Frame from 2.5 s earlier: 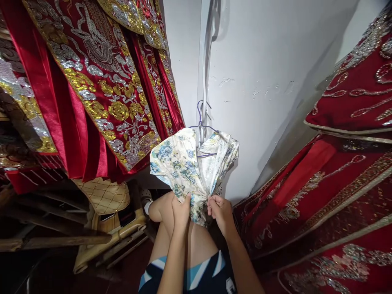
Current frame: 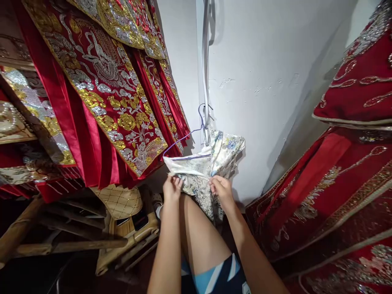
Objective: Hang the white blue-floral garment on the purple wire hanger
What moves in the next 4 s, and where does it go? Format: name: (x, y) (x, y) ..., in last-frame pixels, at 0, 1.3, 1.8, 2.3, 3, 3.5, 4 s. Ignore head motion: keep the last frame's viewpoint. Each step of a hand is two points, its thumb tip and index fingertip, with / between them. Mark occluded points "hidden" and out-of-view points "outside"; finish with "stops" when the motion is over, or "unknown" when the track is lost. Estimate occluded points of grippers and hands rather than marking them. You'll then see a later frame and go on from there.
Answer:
white blue-floral garment: (207, 170) (220, 186) (203, 178) (203, 181) (212, 179) (221, 172) (217, 175)
left hand: (174, 171)/(173, 173) (199, 185)/(188, 192) (171, 165)/(173, 168) (165, 170)/(162, 173) (177, 144)/(180, 146) (182, 138)/(179, 143) (179, 143)/(179, 140)
right hand: (210, 178)/(210, 185) (227, 150)/(227, 151) (221, 154)/(228, 158) (222, 152)/(227, 158) (236, 154)/(243, 132) unknown

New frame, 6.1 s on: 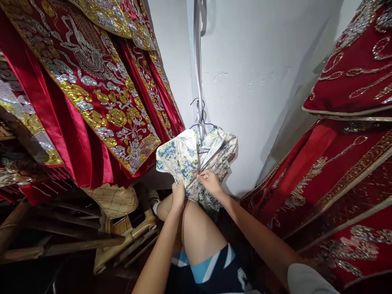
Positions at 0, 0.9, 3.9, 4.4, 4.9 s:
white blue-floral garment: (196, 163) (202, 161) (214, 183) (201, 178) (208, 178)
right hand: (197, 174)/(199, 177) (205, 184)/(207, 190) (219, 152)/(217, 147) (218, 151)/(221, 154) (223, 154)/(221, 153)

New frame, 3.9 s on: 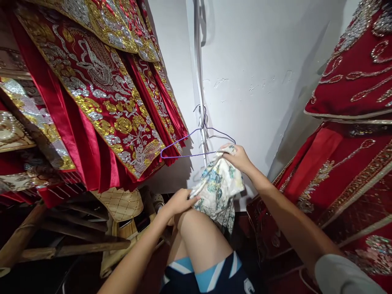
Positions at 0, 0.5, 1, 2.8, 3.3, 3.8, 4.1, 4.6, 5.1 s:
white blue-floral garment: (217, 188) (204, 182) (211, 183) (219, 208) (198, 174) (205, 179) (202, 175) (207, 175) (214, 175)
left hand: (202, 197)/(196, 202) (167, 172)/(167, 176) (185, 141)/(184, 134) unknown
right hand: (222, 156)/(220, 152) (221, 155)/(225, 159) (225, 159)/(224, 157) (230, 243)/(230, 197) (236, 203)/(229, 185) (221, 196)/(223, 196) (217, 194)/(220, 201) (220, 196)/(222, 204) (226, 197)/(228, 204)

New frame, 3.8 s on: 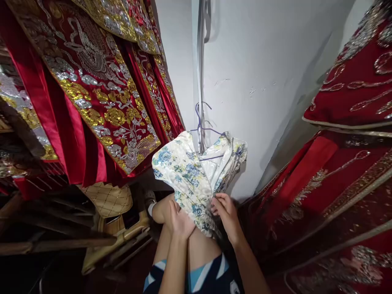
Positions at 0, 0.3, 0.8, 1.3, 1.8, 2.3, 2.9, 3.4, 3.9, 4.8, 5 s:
white blue-floral garment: (197, 178) (195, 173) (200, 174) (207, 174) (200, 168) (200, 166) (200, 166) (201, 163) (199, 167) stops
right hand: (212, 196)/(214, 196) (208, 193)/(211, 201) (211, 196)/(213, 204) (218, 197)/(219, 204) (206, 191)/(205, 192) (199, 176)/(199, 179) (199, 179)/(199, 182) (199, 181)/(199, 186) (199, 138)/(198, 142) (199, 146)/(201, 153) (200, 143)/(201, 151)

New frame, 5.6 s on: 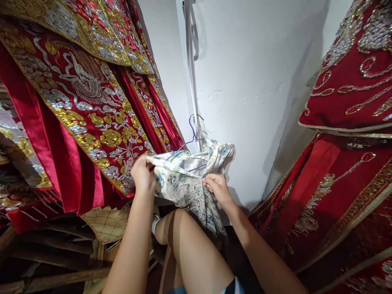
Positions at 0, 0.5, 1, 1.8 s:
white blue-floral garment: (193, 178) (215, 185) (226, 224) (197, 195)
left hand: (148, 154)/(152, 160) (181, 192)/(182, 193) (217, 193)/(220, 198) (168, 192)/(165, 196)
right hand: (203, 178)/(204, 186) (226, 203)/(229, 213) (230, 195)/(216, 207) (208, 162)/(208, 165)

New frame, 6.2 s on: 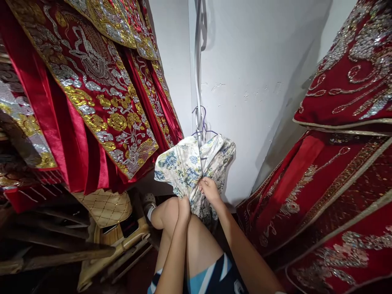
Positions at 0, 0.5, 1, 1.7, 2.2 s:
white blue-floral garment: (196, 170) (203, 170) (205, 175) (209, 170) (202, 168)
right hand: (199, 181)/(201, 188) (206, 197)/(206, 205) (207, 140)/(208, 144) (212, 162)/(213, 168) (207, 174)/(213, 181)

